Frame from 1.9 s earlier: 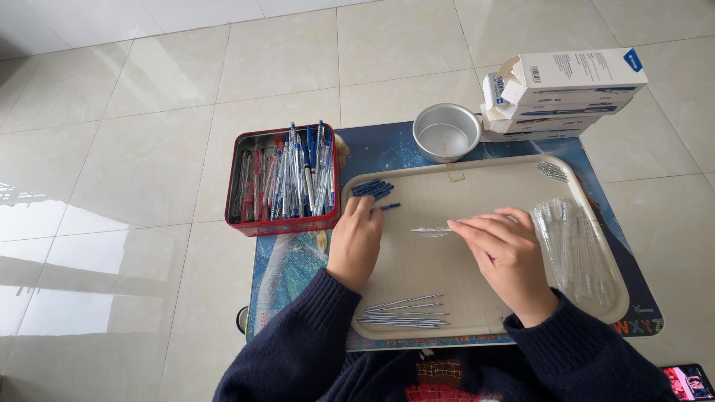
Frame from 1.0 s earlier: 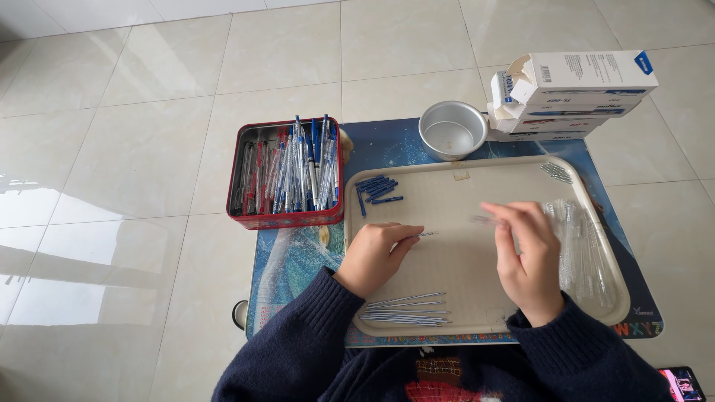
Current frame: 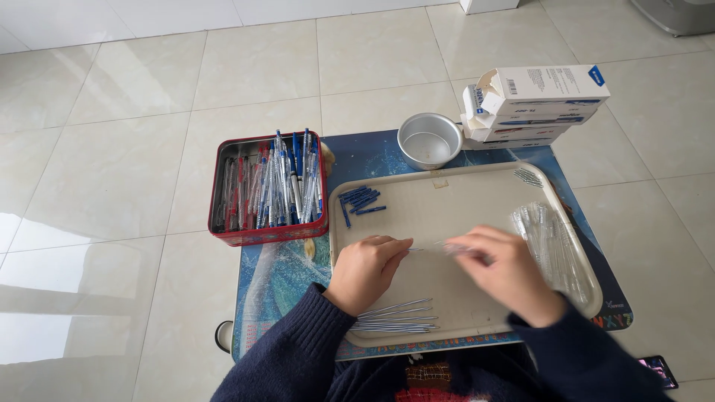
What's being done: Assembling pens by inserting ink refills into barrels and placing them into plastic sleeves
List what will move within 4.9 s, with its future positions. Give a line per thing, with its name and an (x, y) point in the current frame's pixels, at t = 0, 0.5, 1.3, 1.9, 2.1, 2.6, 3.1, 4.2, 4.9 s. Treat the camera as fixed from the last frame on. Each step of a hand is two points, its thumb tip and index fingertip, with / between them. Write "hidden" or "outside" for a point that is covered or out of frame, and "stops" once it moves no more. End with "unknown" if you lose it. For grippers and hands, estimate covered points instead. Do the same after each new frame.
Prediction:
clear pen barrel: (464, 249) (522, 164) (550, 221) hidden hidden hidden hidden hidden hidden
thin ink refill: (411, 249) (398, 253) (399, 266) (411, 306) hidden hidden hidden hidden hidden
clear pen barrel: hidden hidden hidden hidden hidden hidden (354, 199) (421, 265) (425, 261)
blue pen cap: hidden hidden hidden hidden hidden hidden (356, 172) (406, 264) (403, 258)
left hand: (401, 251)/(411, 244) (396, 256)/(397, 254) (402, 269)/(405, 263) (402, 312)/(410, 303) (396, 309)/(402, 295) (305, 184)/(297, 187) (370, 227)/(362, 224) (396, 268)/(396, 261) (400, 269)/(392, 248)
right hand: (458, 251)/(449, 246) (519, 182)/(525, 182) (517, 234)/(539, 196) (510, 247)/(516, 203) (486, 265)/(490, 215) (423, 288)/(421, 263) (442, 273)/(438, 255) (426, 276)/(417, 256) (426, 274)/(417, 252)

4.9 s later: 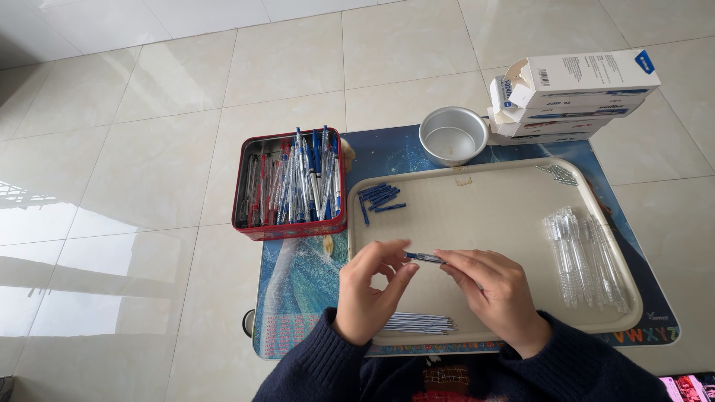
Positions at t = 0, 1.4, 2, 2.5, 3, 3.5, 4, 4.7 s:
clear pen barrel: (444, 261) (468, 252) (505, 256) (502, 256) (505, 258) (502, 266) (479, 305) (558, 187)
thin ink refill: hidden (432, 266) (440, 267) (440, 268) (442, 270) (424, 280) (427, 295) (414, 289)
left hand: (417, 268)/(409, 247) (408, 286)/(416, 278) (401, 284)/(408, 278) (403, 286)/(408, 280) (402, 288)/(408, 282) (385, 293)/(391, 289) (388, 300)/(393, 300) (377, 296)/(381, 292)
right hand: (445, 274)/(435, 252) (480, 262)/(454, 254) (520, 271)/(504, 253) (521, 270)/(499, 255) (525, 271)/(498, 255) (517, 274)/(495, 261) (474, 308)/(458, 300) (557, 197)/(558, 201)

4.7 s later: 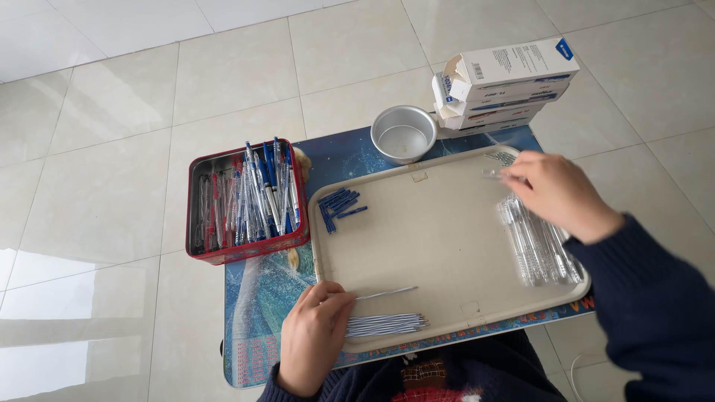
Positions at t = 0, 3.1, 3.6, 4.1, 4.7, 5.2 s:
clear pen barrel: hidden hidden hidden hidden (298, 207) (406, 278)
blue pen cap: hidden hidden hidden hidden (272, 207) (386, 279)
left hand: (348, 307)/(352, 302) outside unknown

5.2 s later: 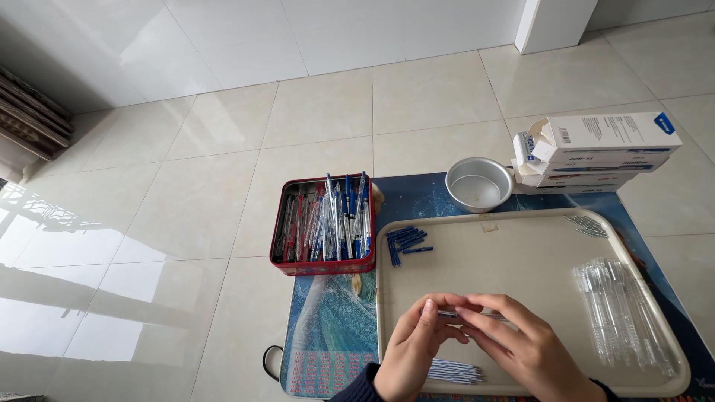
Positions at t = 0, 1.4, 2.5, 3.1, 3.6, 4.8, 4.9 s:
clear pen barrel: (467, 316) (475, 319) (476, 309) (486, 312) (525, 297) (574, 213) (577, 207)
thin ink refill: hidden hidden (460, 307) (457, 318) (461, 311) (444, 304) (444, 304)
blue pen cap: (446, 313) (449, 318) (390, 275) hidden hidden hidden hidden
left hand: (429, 302)/(461, 304) (440, 323)/(438, 322) (390, 291)/(390, 276) (441, 340)/(440, 304) (427, 326)/(437, 315) (414, 316)/(422, 305) (415, 316)/(423, 306)
right hand: (475, 340)/(461, 314) (478, 328)/(467, 312) (480, 323)/(471, 305) (484, 328)/(469, 315) (546, 311)/(523, 301) (567, 226)/(577, 229) (564, 222)/(578, 207)

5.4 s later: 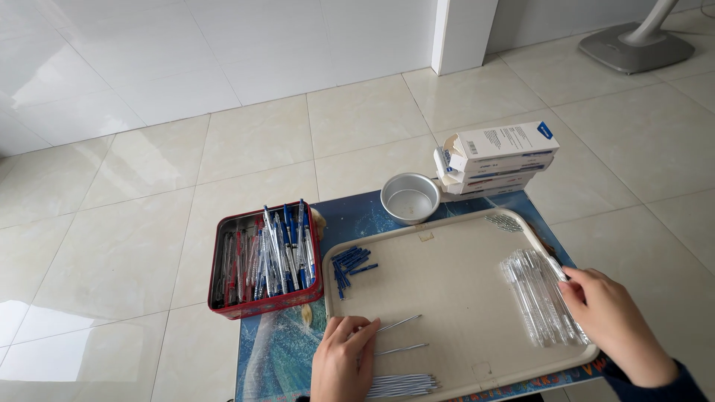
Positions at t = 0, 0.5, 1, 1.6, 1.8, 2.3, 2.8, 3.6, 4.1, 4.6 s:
clear pen barrel: (561, 274) (552, 290) hidden hidden hidden hidden hidden hidden hidden hidden
thin ink refill: (395, 324) (402, 358) hidden hidden hidden hidden hidden hidden hidden hidden
clear pen barrel: hidden hidden hidden hidden hidden (393, 297) (416, 312) (416, 323) (423, 316) (435, 306)
blue pen cap: hidden hidden hidden hidden hidden (392, 266) (396, 305) (379, 320) (331, 284) hidden
left hand: (370, 343)/(380, 331) (383, 371)/(395, 363) (346, 341)/(355, 326) (285, 269)/(285, 277) (291, 270)/(285, 279) (390, 321)/(382, 323) (391, 322)/(384, 304) (370, 316)/(366, 323) (341, 300)/(340, 298) (395, 344)/(395, 315)
right hand: (563, 291)/(565, 276) (535, 301)/(545, 279) (454, 319)/(449, 290) (434, 312)/(429, 297) (433, 310)/(428, 298) (423, 323)/(420, 294) (423, 326)/(400, 301) (414, 334)/(400, 315) (420, 325)/(407, 306) (427, 328)/(407, 312)

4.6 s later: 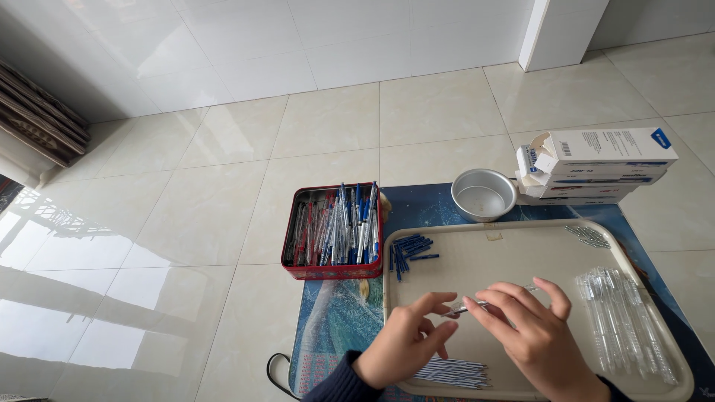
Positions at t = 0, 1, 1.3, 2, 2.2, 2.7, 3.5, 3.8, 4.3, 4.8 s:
clear pen barrel: (497, 299) (472, 346) (474, 341) (576, 224) (577, 214) (643, 298) hidden hidden hidden hidden
thin ink refill: (460, 310) (443, 343) (445, 335) (441, 331) (442, 331) (441, 332) (445, 348) hidden hidden hidden
left hand: (450, 327)/(452, 300) (430, 337)/(428, 338) (430, 332)/(428, 332) (426, 333)/(424, 334) (426, 333)/(424, 334) (425, 333)/(423, 334) (431, 348)/(431, 348) (427, 347)/(425, 348) (347, 247)/(334, 245) (344, 248)/(335, 255)
right hand: (485, 320)/(466, 300) (465, 358)/(460, 342) (481, 348)/(468, 340) (572, 256)/(577, 254) (575, 241)/(579, 240) (630, 299)/(631, 301) (579, 302)/(580, 274) (586, 312)/(593, 262) (478, 311)/(476, 282) (480, 308)/(480, 290)

